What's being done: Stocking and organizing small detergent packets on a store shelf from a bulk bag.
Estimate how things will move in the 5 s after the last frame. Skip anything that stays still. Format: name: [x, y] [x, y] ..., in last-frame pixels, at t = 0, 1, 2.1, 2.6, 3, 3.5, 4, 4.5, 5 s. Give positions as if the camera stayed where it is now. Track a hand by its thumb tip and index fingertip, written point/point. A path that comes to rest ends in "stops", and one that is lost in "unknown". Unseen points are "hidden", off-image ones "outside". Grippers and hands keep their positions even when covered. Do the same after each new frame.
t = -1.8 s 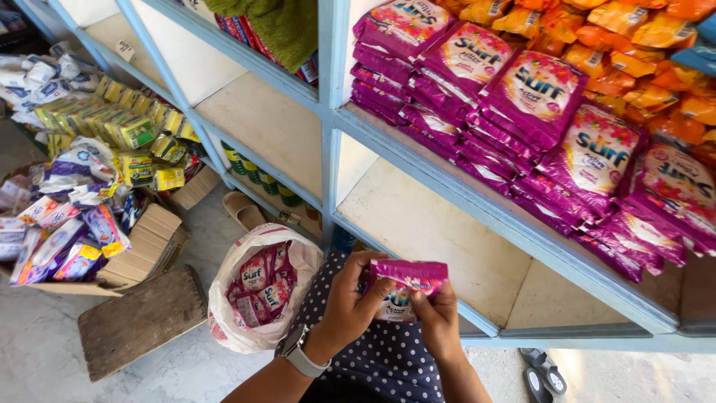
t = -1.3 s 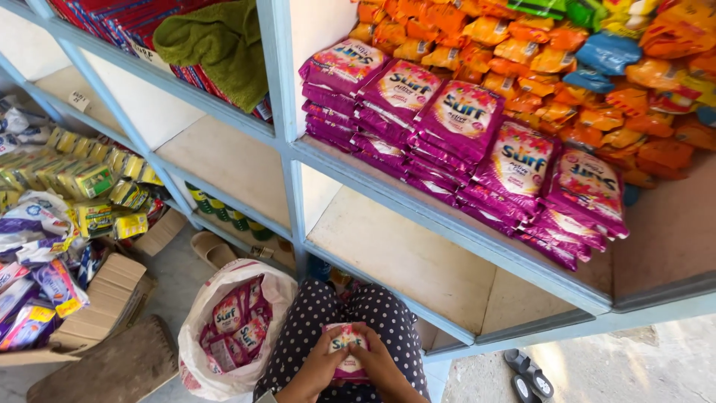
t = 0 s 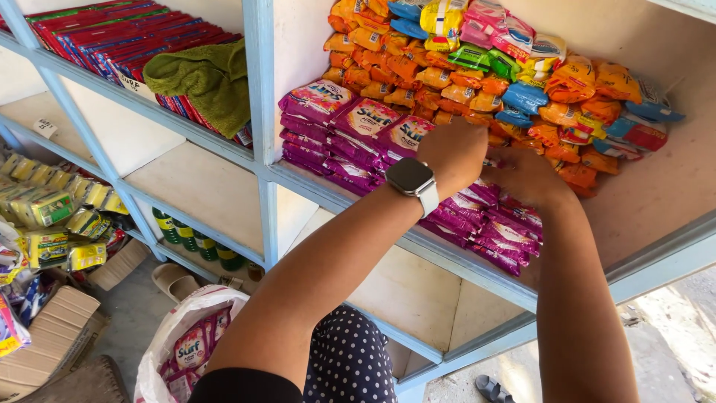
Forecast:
purple Surf detergent sachet strip: [488, 168] [462, 174] hidden hidden hidden hidden hidden hidden hidden
left hand: [472, 148]/[473, 141] [458, 148]/[451, 129] [216, 332]/[216, 327] [244, 343]/[245, 342] [223, 350]/[223, 350] [223, 352]/[221, 343] [225, 338]/[220, 337] [238, 308]/[230, 300] [256, 323]/[260, 295]
right hand: [482, 176]/[484, 158] [464, 162]/[465, 141] outside/[338, 402] [335, 338]/[314, 340] [243, 323]/[238, 326] [229, 365]/[232, 357] [238, 361]/[237, 351] [261, 359]/[258, 338] [303, 325]/[295, 317]

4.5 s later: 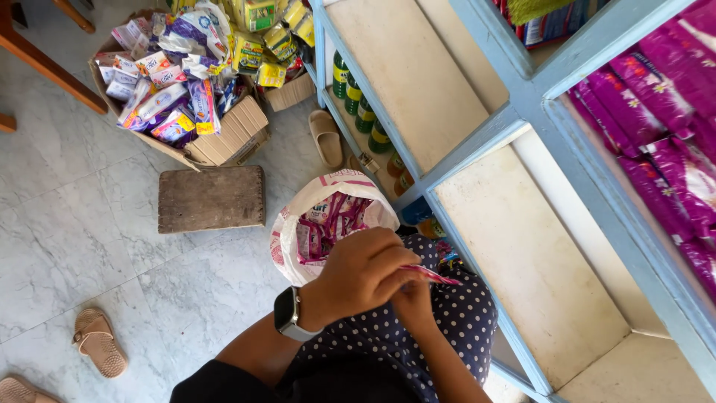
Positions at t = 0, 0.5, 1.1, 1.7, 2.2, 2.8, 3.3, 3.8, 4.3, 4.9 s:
purple Surf detergent sachet strip: [425, 274] [426, 283] [448, 295] [444, 305] [453, 303] [443, 331] [427, 323] [404, 330] [399, 326] [547, 215]
left hand: [415, 274]/[409, 259] [414, 283]/[428, 253] [433, 298]/[440, 272] [439, 300]/[435, 294] [454, 313]/[457, 293] [425, 364]/[430, 344] [432, 337]/[428, 273] [413, 336]/[422, 302] [413, 338]/[419, 312] [524, 257]/[554, 189]
right hand: [383, 288]/[387, 266] [450, 298]/[443, 283] [476, 317]/[493, 304] [479, 319]/[489, 315] [501, 313]/[515, 314] [478, 311]/[451, 302] [477, 318]/[435, 300] [425, 322]/[411, 312] [414, 337]/[440, 314] [562, 266]/[613, 212]

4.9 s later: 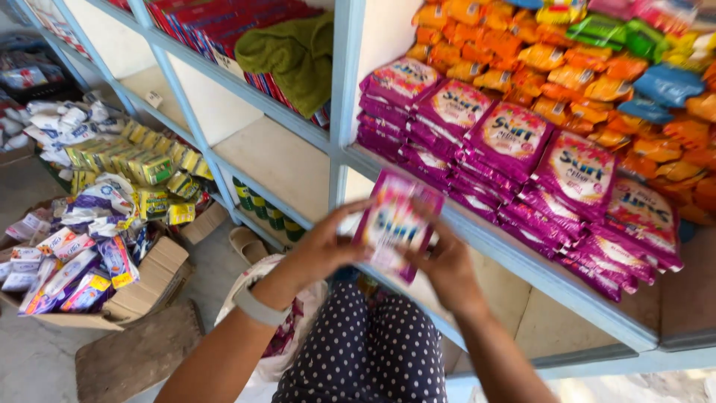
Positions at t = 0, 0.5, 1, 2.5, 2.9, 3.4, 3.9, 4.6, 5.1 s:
purple Surf detergent sachet strip: [397, 224] [422, 55] [421, 68] [406, 87] [406, 87] [406, 87] [406, 87] [406, 87] hidden
purple Surf detergent sachet strip: hidden hidden hidden hidden hidden hidden hidden [312, 344] [361, 322]
left hand: [371, 250]/[374, 202] [391, 103]/[408, 71] [401, 101]/[414, 85] [300, 312]/[301, 311] [297, 315]/[294, 316] [305, 310]/[297, 312] [307, 305]/[303, 309] [308, 315]/[304, 321] [317, 291]/[353, 300]
right hand: [399, 248]/[413, 203] [424, 63]/[440, 39] [436, 67]/[447, 41] [306, 323]/[298, 303] [314, 327]/[314, 323] [318, 321]/[317, 317] [317, 321]/[315, 316] [322, 337]/[313, 301] [385, 330]/[378, 325]

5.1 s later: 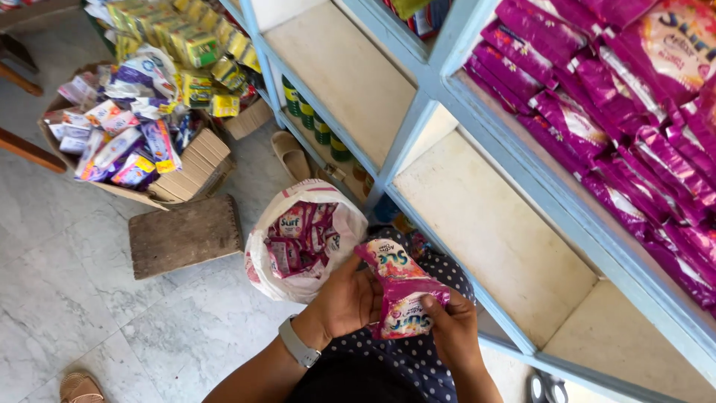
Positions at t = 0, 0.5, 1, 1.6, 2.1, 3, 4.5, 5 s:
purple Surf detergent sachet strip: [403, 289] [412, 304] [421, 280] [415, 292] [410, 252] [410, 310] [428, 283] outside
left hand: [358, 247]/[398, 264] [400, 295]/[410, 276] [401, 283]/[412, 262] [406, 294]/[401, 273] [410, 282]/[408, 257] [406, 317]/[400, 262] [412, 304]/[425, 270] outside
right hand: [427, 302]/[419, 293] [441, 312]/[436, 308] [448, 298]/[458, 290] [448, 292]/[448, 289] [449, 298]/[431, 301] [437, 301]/[399, 286] [424, 302]/[440, 260] outside

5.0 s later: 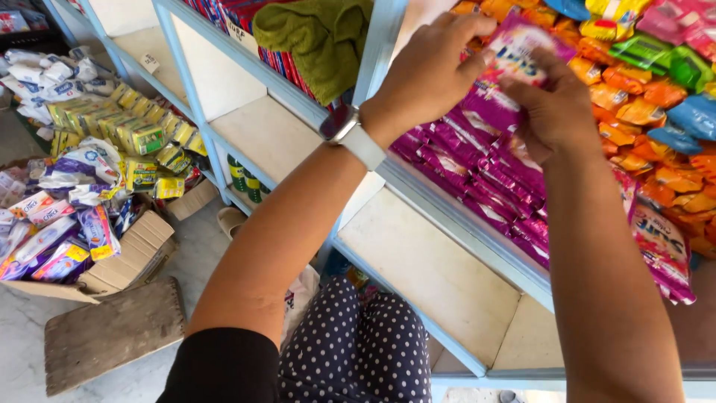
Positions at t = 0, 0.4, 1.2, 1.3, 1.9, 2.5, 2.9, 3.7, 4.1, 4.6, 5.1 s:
purple Surf detergent sachet strip: [517, 62] [501, 62] [430, 102] stops
purple Surf detergent sachet strip: hidden hidden hidden hidden hidden hidden hidden [298, 276] [298, 271] [304, 260] [303, 248]
left hand: [492, 57]/[491, 28] [490, 84]/[492, 67] [453, 116]/[471, 86] [435, 142]/[455, 119] [287, 279]/[287, 280] [289, 300]/[286, 300] [284, 302]/[282, 298] [290, 278]/[287, 279] [268, 263]/[284, 271] [296, 259]/[298, 246] [296, 244]/[298, 228]
right hand: [509, 81]/[531, 46] [499, 90]/[514, 71] [488, 85]/[494, 71] [471, 102]/[482, 72] [312, 313]/[309, 305] [308, 303]/[307, 299] [308, 304]/[307, 301] [331, 264]/[315, 272] [315, 281]/[315, 264] [312, 273]/[310, 264] [307, 275]/[302, 250]

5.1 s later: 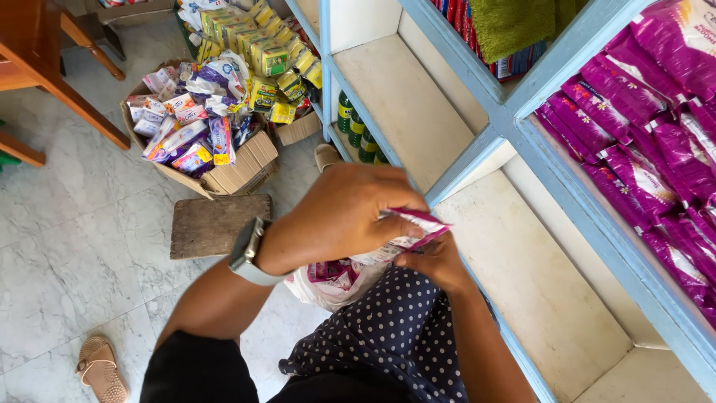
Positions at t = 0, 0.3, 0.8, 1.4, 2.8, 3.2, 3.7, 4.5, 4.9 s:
purple Surf detergent sachet strip: [408, 232] [401, 203] [408, 238] [404, 244] [383, 279] [408, 267] outside outside outside
left hand: [417, 235]/[422, 216] [435, 161]/[435, 143] [401, 285]/[404, 271] [415, 233]/[419, 219] [378, 276]/[380, 276] [409, 271]/[409, 246] outside outside outside
right hand: [396, 255]/[399, 227] [390, 251]/[380, 242] [428, 240]/[402, 235] [395, 281]/[391, 252] [393, 273]/[407, 258] [418, 268]/[420, 248] outside outside outside

